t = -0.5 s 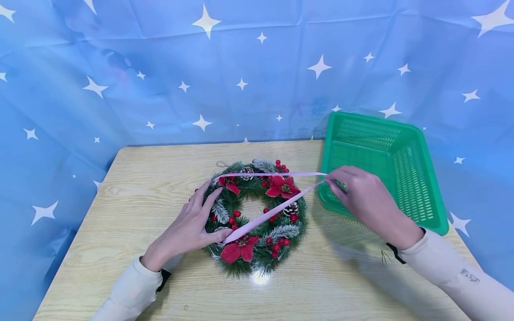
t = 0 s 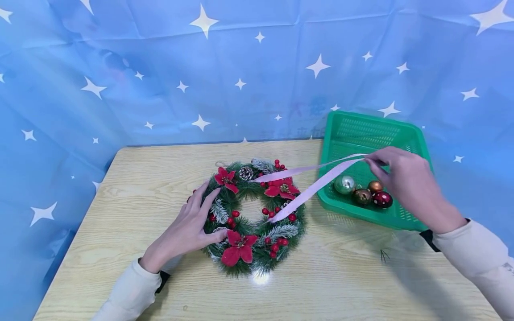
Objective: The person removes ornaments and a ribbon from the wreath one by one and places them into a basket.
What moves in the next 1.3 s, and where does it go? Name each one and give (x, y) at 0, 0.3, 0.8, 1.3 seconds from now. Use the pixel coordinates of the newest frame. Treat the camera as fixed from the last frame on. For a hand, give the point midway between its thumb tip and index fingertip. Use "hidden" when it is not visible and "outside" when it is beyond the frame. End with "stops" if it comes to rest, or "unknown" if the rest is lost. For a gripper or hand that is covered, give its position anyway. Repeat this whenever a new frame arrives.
pale pink ribbon: (321, 182) (333, 181) (348, 176) (363, 174)
right hand: (373, 165) (391, 163) (405, 162) (418, 167)

